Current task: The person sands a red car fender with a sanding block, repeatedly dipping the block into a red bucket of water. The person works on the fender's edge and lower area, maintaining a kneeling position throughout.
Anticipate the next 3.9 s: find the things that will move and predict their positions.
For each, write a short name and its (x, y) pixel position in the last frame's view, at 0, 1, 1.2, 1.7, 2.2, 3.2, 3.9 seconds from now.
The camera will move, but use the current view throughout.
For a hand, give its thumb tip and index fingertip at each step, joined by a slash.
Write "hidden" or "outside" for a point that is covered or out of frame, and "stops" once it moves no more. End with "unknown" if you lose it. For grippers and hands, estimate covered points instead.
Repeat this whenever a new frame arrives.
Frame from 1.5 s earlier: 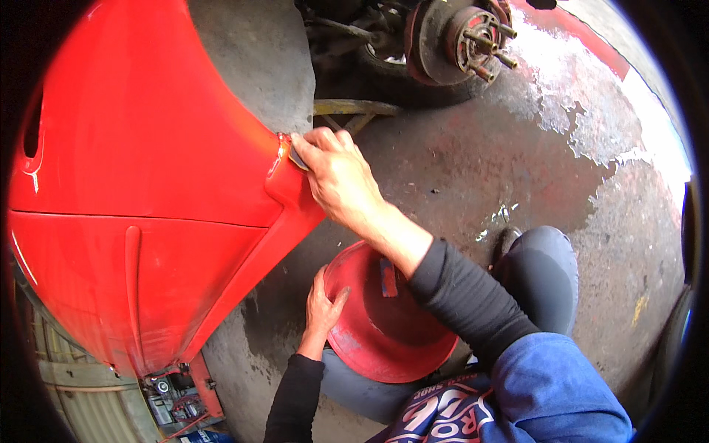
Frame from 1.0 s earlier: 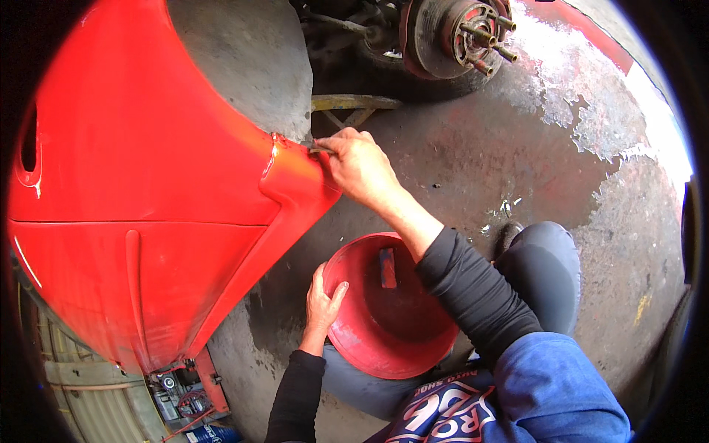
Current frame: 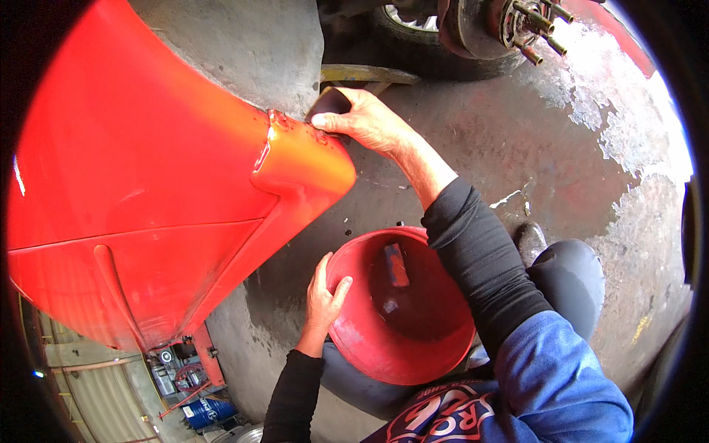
dark folded sandpaper: (329, 105) (355, 141) (353, 127) (376, 132) (345, 133) (365, 133) (354, 128)
left hand: (348, 278)/(329, 254) (345, 279)/(328, 256) (344, 274)/(328, 252) (338, 274)/(324, 256) (338, 277)/(326, 258) (334, 283)/(325, 266) (335, 284)/(326, 266)
right hand: (313, 124)/(316, 117) (332, 138)/(334, 141) (335, 135)/(339, 138) (349, 118)/(355, 144) (320, 133)/(327, 143) (362, 127)/(355, 128) (333, 141)/(335, 125)

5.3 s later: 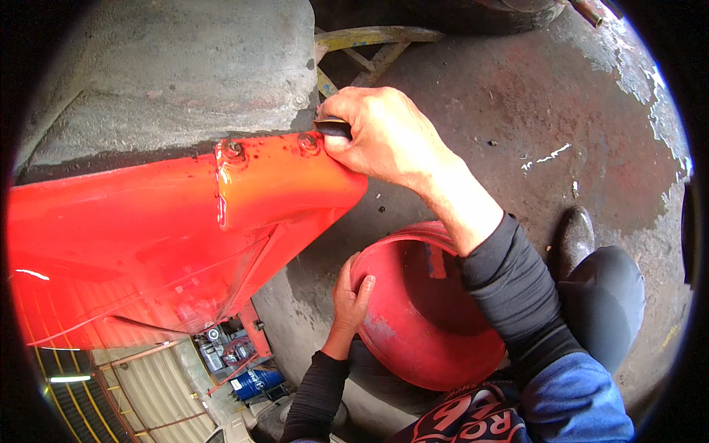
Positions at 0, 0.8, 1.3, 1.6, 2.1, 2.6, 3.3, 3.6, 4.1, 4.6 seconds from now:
dark folded sandpaper: (333, 127) (380, 80) (326, 132) (325, 125) (326, 123) (406, 143) (324, 116) (314, 123) (382, 118) (357, 127)
left hand: (371, 276)/(356, 255) (374, 278)/(357, 255) (374, 272)/(358, 250) (376, 271)/(359, 248) (375, 269)/(357, 247) (465, 277)/(471, 274) (297, 241)/(313, 224) (343, 251)/(352, 245) stops
right hand: (334, 133)/(330, 117) (351, 93)/(364, 94) (352, 136)/(331, 117) (336, 127)/(323, 105) (336, 136)/(333, 130) (406, 127)/(393, 110) (347, 134)/(324, 117) (330, 130)/(317, 110) (373, 101)/(366, 93) (322, 100)/(328, 105)

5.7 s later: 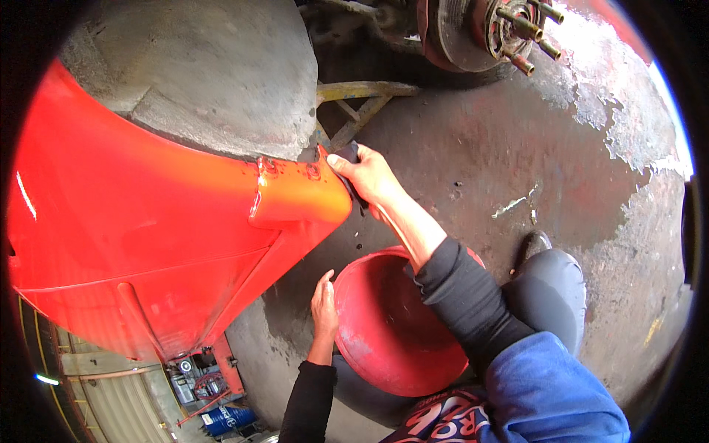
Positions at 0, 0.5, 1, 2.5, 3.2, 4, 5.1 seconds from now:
dark folded sandpaper: (349, 161) (337, 151) (341, 146) (349, 212) (356, 192) (373, 195) (341, 155)
left hand: (325, 280)/(332, 272) (325, 282)/(331, 273) (327, 283)/(332, 271) (327, 282)/(328, 270) (328, 283)/(325, 271) (428, 288)/(440, 286) (350, 293)/(340, 283)
right hand: (327, 149)/(330, 155) (324, 148)/(320, 156) (326, 142)/(324, 151) (340, 156)/(325, 164) (341, 148)/(336, 163) (379, 162)/(369, 166) (344, 148)/(334, 165)

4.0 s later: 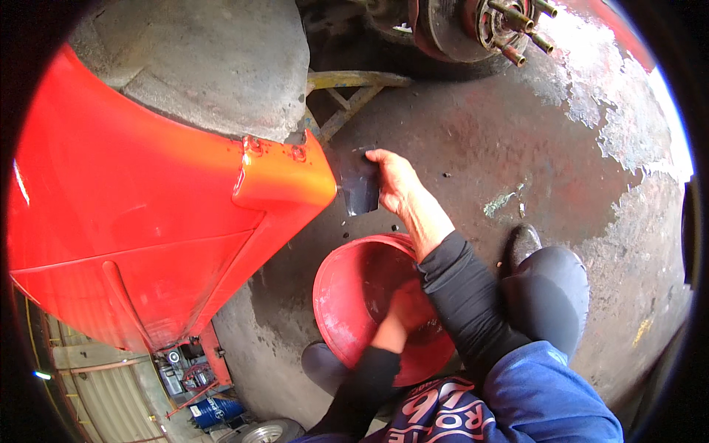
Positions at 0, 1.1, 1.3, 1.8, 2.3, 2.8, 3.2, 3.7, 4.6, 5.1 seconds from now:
dark folded sandpaper: (360, 182) (329, 141) (335, 163) (343, 203) (325, 145) (345, 166) (327, 167) (324, 168) (334, 145) (334, 156)
left hand: (414, 277)/(426, 276) (335, 281)/(325, 271) (337, 283)/(326, 271) (337, 282)/(325, 270) stops
right hand: (366, 150)/(356, 153) (332, 134)/(322, 150) (332, 133)/(323, 148) (324, 144)/(316, 156) (324, 139)/(320, 155) (350, 141)/(337, 140) (344, 175)/(324, 153) (341, 183)/(320, 158) (312, 150)/(321, 149) (311, 156)/(320, 159)

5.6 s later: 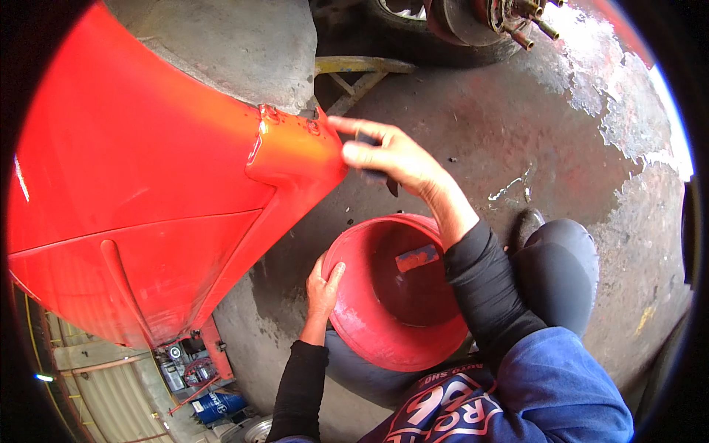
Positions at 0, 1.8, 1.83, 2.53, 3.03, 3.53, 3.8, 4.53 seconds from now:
dark folded sandpaper: (372, 158) (324, 161) (332, 152) (338, 146) (338, 144) (338, 148) (345, 141) (326, 129)
left hand: (341, 264)/(332, 252) (313, 232)/(317, 225) (321, 235)/(322, 231) (325, 241)/(315, 227) stops
right hand: (342, 155)/(334, 128) (348, 160)/(332, 136) (349, 160)/(332, 136) (353, 153)/(340, 140) (349, 154)/(334, 133) (354, 158)/(335, 136) (353, 143)/(341, 129) (335, 138)/(326, 119)

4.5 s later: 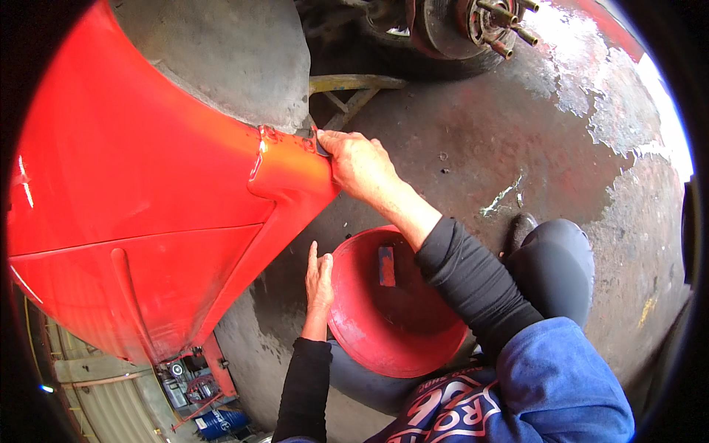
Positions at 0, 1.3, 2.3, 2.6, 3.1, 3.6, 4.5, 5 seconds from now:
dark folded sandpaper: (321, 146) (308, 145) (328, 131) (313, 123) (306, 117) (306, 116) (320, 124) (332, 133)
right hand: (330, 155)/(321, 137) (316, 147)/(304, 137) (304, 139)/(312, 137) (301, 134)/(307, 128) (296, 130)/(304, 125) (292, 129)/(297, 129) (308, 139)/(317, 134) (338, 138)/(336, 129)

